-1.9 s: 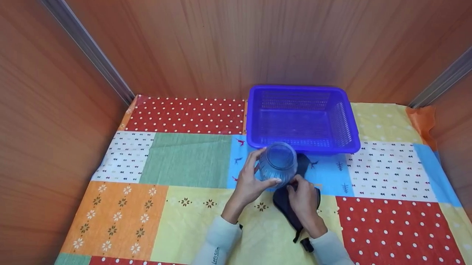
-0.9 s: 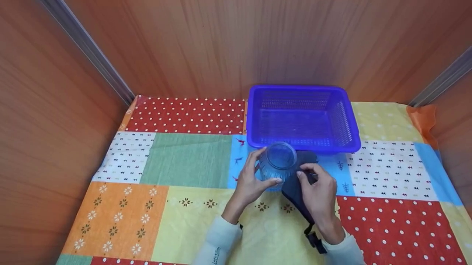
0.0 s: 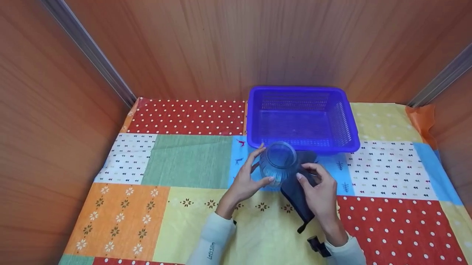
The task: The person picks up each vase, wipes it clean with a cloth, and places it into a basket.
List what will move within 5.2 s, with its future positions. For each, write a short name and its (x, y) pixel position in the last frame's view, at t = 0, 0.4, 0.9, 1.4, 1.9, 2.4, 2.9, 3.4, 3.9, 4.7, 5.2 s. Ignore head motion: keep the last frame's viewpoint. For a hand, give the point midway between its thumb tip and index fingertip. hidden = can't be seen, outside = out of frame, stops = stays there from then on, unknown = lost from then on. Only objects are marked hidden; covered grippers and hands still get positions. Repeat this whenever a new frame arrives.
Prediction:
right hand: (296, 170) (292, 172) (291, 174) (292, 170) (293, 168) (297, 169) (293, 169) (293, 171) (291, 179) (292, 178) (291, 168)

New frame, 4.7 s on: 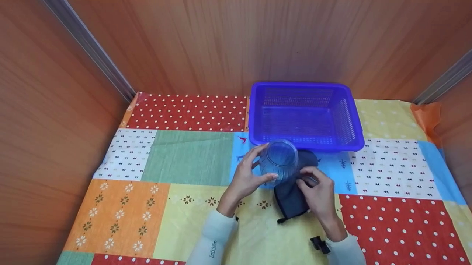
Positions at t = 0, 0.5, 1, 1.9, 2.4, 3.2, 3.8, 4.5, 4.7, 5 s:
right hand: (295, 176) (294, 166) (295, 169) (291, 181) (288, 183) (295, 169) (296, 171) (290, 182) stops

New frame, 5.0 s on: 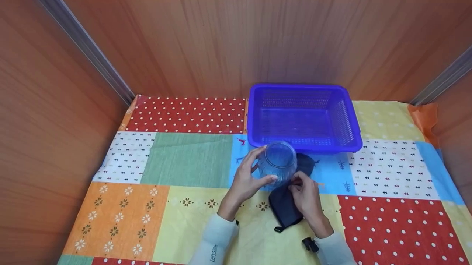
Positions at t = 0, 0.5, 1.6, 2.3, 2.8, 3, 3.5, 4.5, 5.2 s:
right hand: (288, 184) (295, 176) (294, 178) (288, 184) (293, 179) (295, 175) (293, 169) (290, 182) (289, 183)

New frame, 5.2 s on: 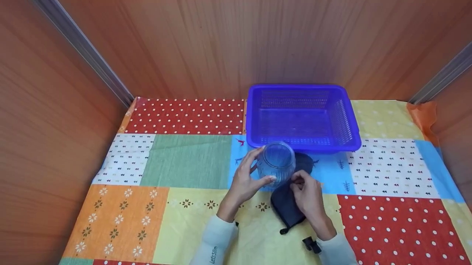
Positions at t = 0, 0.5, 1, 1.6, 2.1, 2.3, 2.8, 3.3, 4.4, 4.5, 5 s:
right hand: (288, 183) (294, 174) (293, 169) (293, 178) (286, 184) (286, 184) (292, 179) (293, 170) (292, 179) (291, 181) (287, 185)

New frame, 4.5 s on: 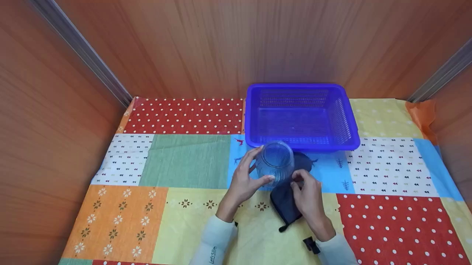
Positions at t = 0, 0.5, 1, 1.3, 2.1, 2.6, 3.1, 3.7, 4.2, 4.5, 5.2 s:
right hand: (290, 180) (286, 184) (290, 180) (293, 173) (293, 173) (289, 180) (285, 183) (293, 176) (291, 169) (292, 169) (288, 181)

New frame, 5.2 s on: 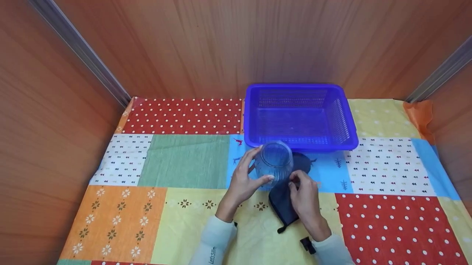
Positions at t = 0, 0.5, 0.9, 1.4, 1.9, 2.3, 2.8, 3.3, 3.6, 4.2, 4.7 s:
dark gray cloth: (286, 192) (285, 194) (287, 193) (291, 190) (292, 189) (291, 189) (287, 191) (285, 193) (289, 192) (292, 189) (296, 189)
right hand: (287, 181) (284, 184) (286, 181) (291, 174) (291, 169) (290, 169) (288, 180) (283, 184) (288, 179) (290, 169) (298, 174)

